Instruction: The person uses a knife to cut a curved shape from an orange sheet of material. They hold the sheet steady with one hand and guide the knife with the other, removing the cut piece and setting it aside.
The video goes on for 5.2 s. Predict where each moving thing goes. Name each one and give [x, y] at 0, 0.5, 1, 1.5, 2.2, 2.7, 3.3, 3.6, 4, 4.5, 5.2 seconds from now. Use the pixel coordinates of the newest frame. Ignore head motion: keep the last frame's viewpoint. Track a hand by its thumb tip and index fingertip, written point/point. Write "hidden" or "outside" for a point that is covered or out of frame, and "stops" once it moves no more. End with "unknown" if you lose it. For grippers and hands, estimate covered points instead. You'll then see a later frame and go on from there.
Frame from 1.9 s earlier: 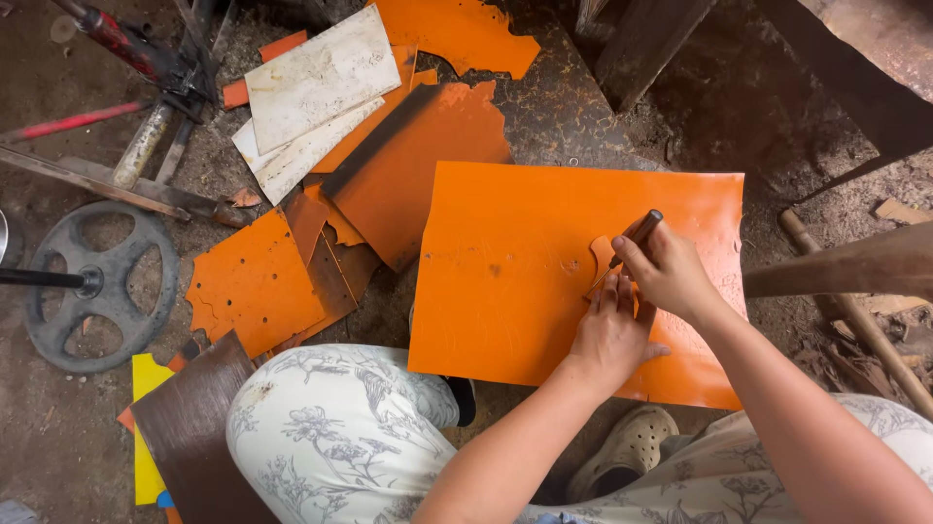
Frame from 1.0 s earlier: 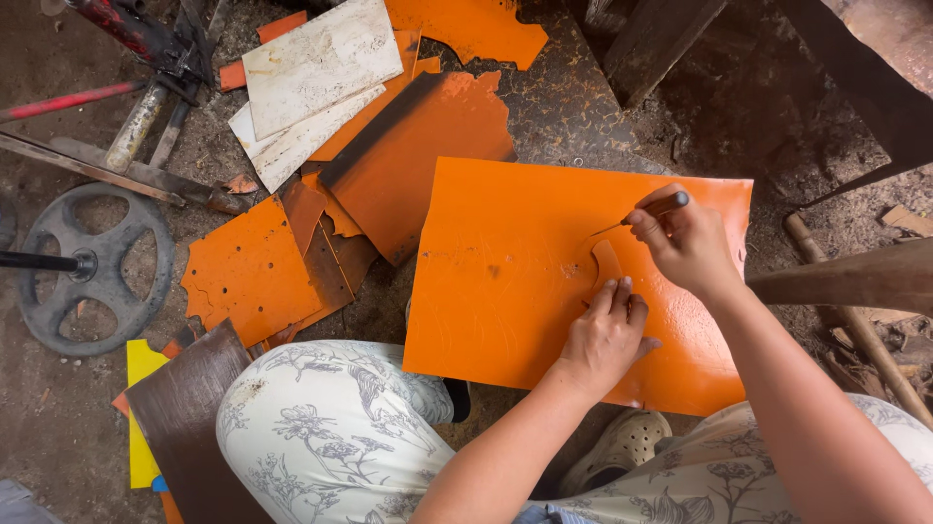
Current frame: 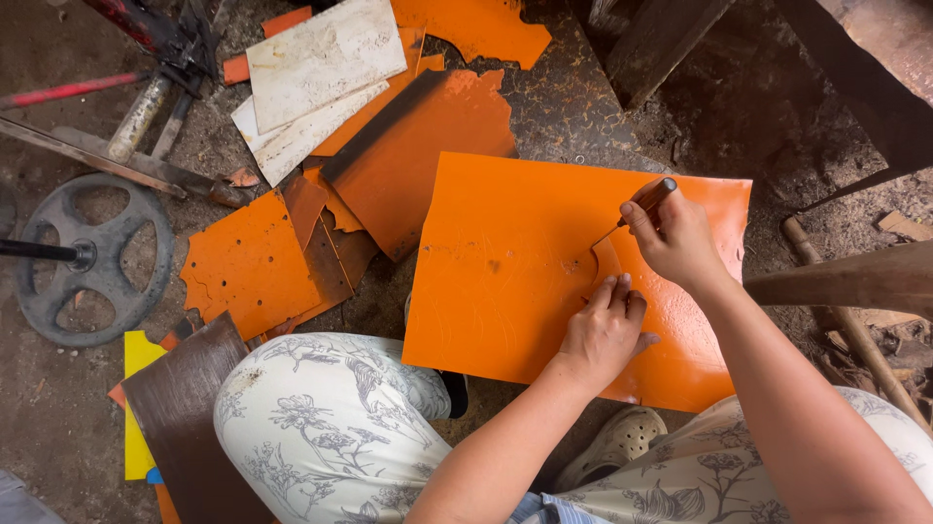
large rectangular orange sheet: [579, 279] [579, 279] [579, 279] [579, 279] [579, 279] [585, 290] [560, 292] stops
small curved orange template: [611, 265] [611, 265] [611, 265] [611, 265] [611, 265] [645, 292] [667, 326] [675, 324] [630, 310] [622, 303] [626, 294]
thin knife-like awl with dark handle: [641, 210] [665, 216] [675, 260] [668, 324] [659, 278] [680, 284] [717, 323] [710, 332] [659, 315] [660, 313] [755, 310]
left hand: [648, 341]/[630, 295] [646, 345]/[633, 298] [621, 314]/[631, 298] [601, 306]/[612, 298] [455, 163]/[440, 130] [576, 401]/[617, 337] [527, 381]/[582, 356] [545, 415]/[579, 359] [529, 314]/[533, 296] [530, 301]/[532, 284] [607, 323]/[625, 283]
right hand: [625, 208]/[639, 205] [654, 215]/[661, 219] [664, 250]/[673, 259] [662, 311]/[666, 330] [624, 272]/[640, 267] [647, 302]/[663, 287] [682, 328]/[693, 321] [663, 328]/[691, 331] [626, 324]/[647, 318] [618, 332]/[640, 309] [782, 312]/[756, 295]

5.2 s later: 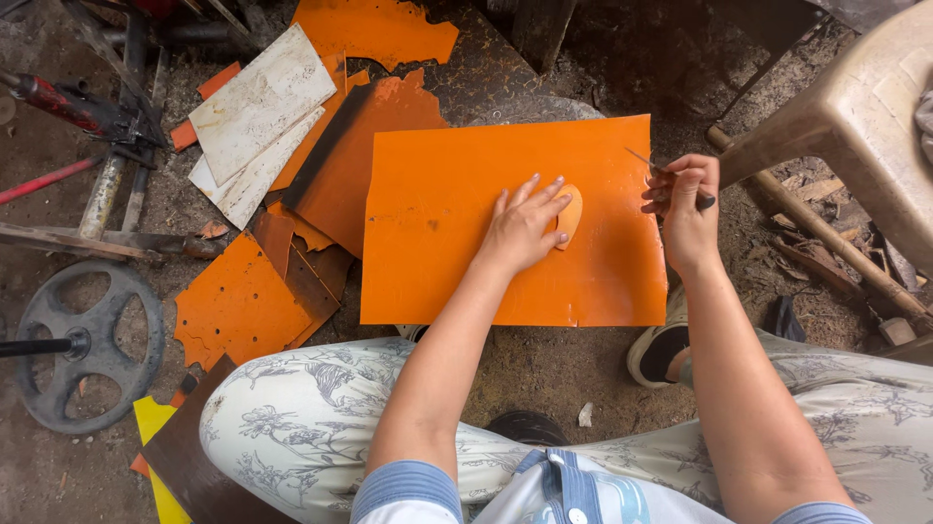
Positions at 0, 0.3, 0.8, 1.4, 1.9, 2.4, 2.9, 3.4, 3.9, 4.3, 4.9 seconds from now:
thin knife-like awl with dark handle: [675, 180] [651, 181] [611, 166] [592, 158] [630, 169] [629, 181] [612, 278] [599, 260] [674, 218] [603, 153] [596, 178]
left hand: [560, 238]/[565, 198] [566, 235]/[560, 200] [568, 234]/[571, 213] [565, 232]/[571, 214] [567, 236]/[572, 212] [556, 228]/[572, 213] [564, 225]/[571, 213] [564, 225]/[559, 219] [582, 232]/[577, 227] [611, 241]/[601, 223] [646, 270]/[599, 222]
right hand: [693, 171]/[674, 170] [662, 166]/[649, 172] [599, 153]/[612, 166] [581, 148]/[597, 159] [617, 157]/[627, 170] [617, 169]/[632, 186] [605, 260]/[615, 284] [588, 243]/[598, 264] [656, 199]/[664, 218] [580, 154]/[593, 157] [579, 182]/[596, 184]

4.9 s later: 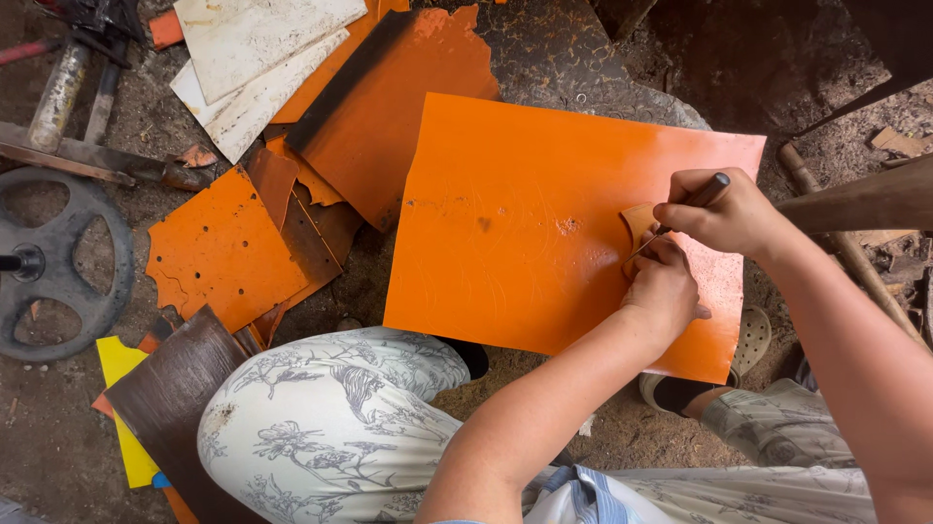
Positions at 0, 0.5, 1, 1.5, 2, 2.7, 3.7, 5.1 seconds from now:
large rectangular orange sheet: [574, 233] [574, 233] [574, 233] [544, 223] stops
small curved orange template: [641, 230] [641, 230] [647, 220] [718, 242] [641, 222] [640, 236] stops
thin knife-like awl with dark handle: [682, 214] [662, 142] [692, 193] [800, 213] [692, 234] [690, 253] [729, 220] [692, 329]
left hand: [700, 316]/[659, 253] [696, 311]/[659, 246] [450, 193]/[425, 161] [390, 214]/[374, 189] [465, 178]/[459, 159] [533, 196]/[535, 174] [633, 258]/[645, 222] [636, 254]/[647, 221]
right hand: [660, 214]/[680, 220] [638, 141]/[661, 145] [641, 238]/[671, 220] [721, 232]/[755, 229] [646, 261]/[673, 260] [652, 272]/[673, 270] [733, 196]/[726, 213] [697, 307]/[690, 326]

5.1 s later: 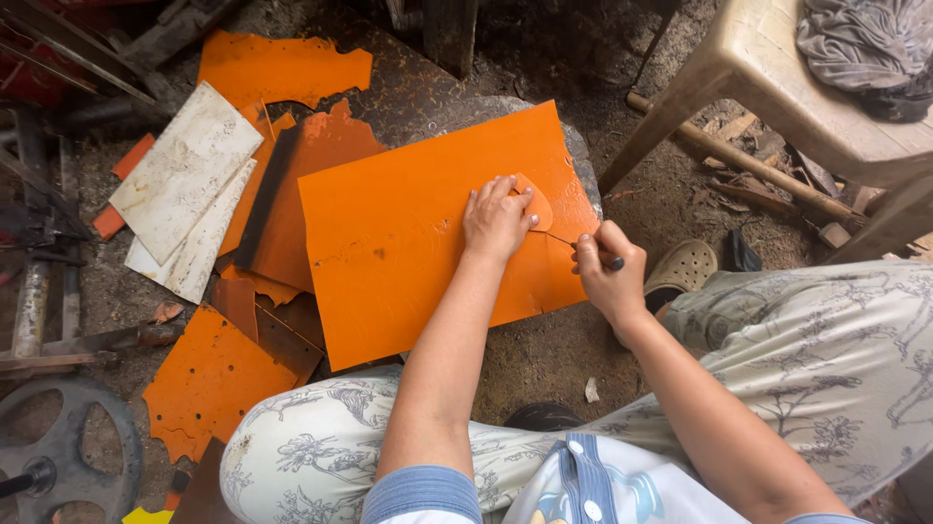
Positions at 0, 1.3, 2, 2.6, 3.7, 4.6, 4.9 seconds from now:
thin knife-like awl with dark handle: [590, 252] [668, 176] [564, 164] [551, 170] [523, 137] [545, 127] [570, 132]
left hand: [534, 220]/[530, 192] [531, 199]/[534, 188] [580, 231]/[567, 207] [576, 236]/[566, 213] [579, 238]/[561, 210] [590, 241]/[563, 210] [588, 241]/[565, 206]
right hand: [584, 234]/[588, 251] [658, 153]/[665, 168] [546, 153]/[562, 160] [532, 167]/[551, 171] [506, 137]/[528, 132] [528, 121]/[550, 124] [554, 123]/[572, 132]

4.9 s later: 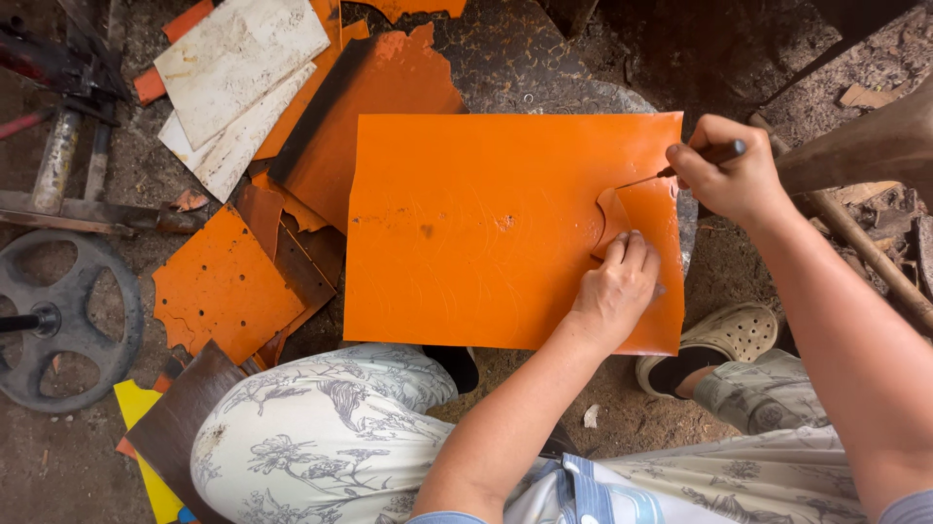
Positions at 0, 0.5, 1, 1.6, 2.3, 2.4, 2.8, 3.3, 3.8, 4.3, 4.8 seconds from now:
small curved orange template: [615, 221] [615, 221] [615, 221] [679, 210] [651, 225] [648, 222] [642, 226] stops
thin knife-like awl with dark handle: [688, 164] [705, 258] [664, 231] [736, 206] [694, 241] [692, 232] [683, 233] [689, 240] [768, 238] [761, 226] [735, 209]
left hand: [657, 289]/[646, 244] [657, 292]/[650, 245] [577, 242]/[562, 221] [572, 254]/[570, 232] [634, 276]/[641, 255] [632, 276]/[643, 253] [576, 270]/[553, 217] [567, 267]/[551, 215] [605, 252]/[611, 200] [640, 253]/[640, 210] [628, 243]/[633, 207]
right hand: [674, 148]/[692, 166] [686, 235]/[700, 258] [622, 226]/[660, 216] [701, 231]/[719, 221] [666, 256]/[685, 244] [665, 244]/[683, 237] [641, 255]/[671, 239] [648, 259]/[673, 246] [761, 223]/[769, 221] [745, 218]/[762, 217] [736, 183]/[743, 210]

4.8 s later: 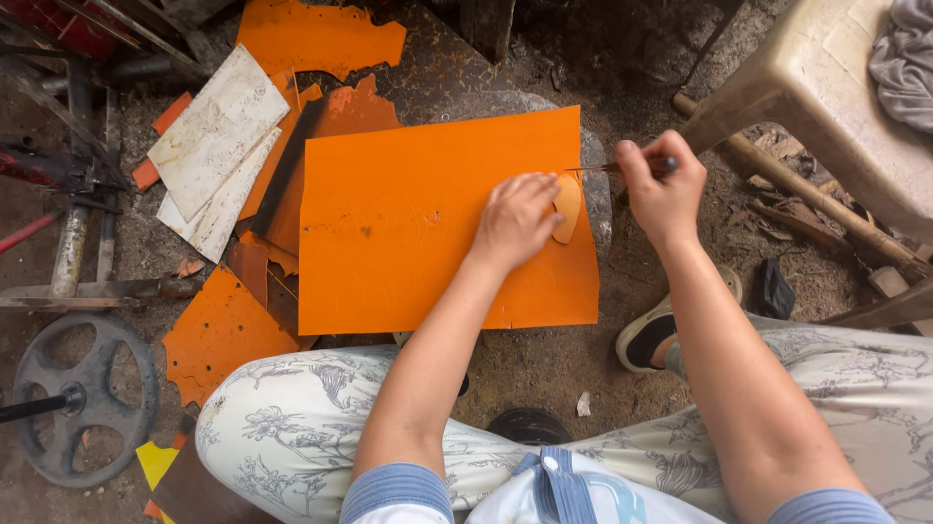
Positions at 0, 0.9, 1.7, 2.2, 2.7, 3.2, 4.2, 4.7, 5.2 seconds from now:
thin knife-like awl with dark handle: [631, 166] [584, 150] [625, 245] [600, 270] [609, 257] [643, 236] [695, 151] [595, 170] [580, 157]
left hand: [556, 219]/[553, 186] [570, 237]/[571, 205] [559, 227]/[570, 207] [561, 219]/[556, 211] [560, 220]/[557, 214] [566, 211]/[560, 213] [604, 227]/[600, 215] [615, 219]/[604, 192] [597, 229]/[598, 204]
right hand: [624, 143]/[639, 166] [579, 133]/[603, 146] [613, 222]/[628, 246] [598, 253]/[614, 279] [604, 241]/[622, 261] [639, 217]/[656, 243] [678, 130]/[700, 146] [579, 159]/[600, 166] [563, 152]/[584, 150]

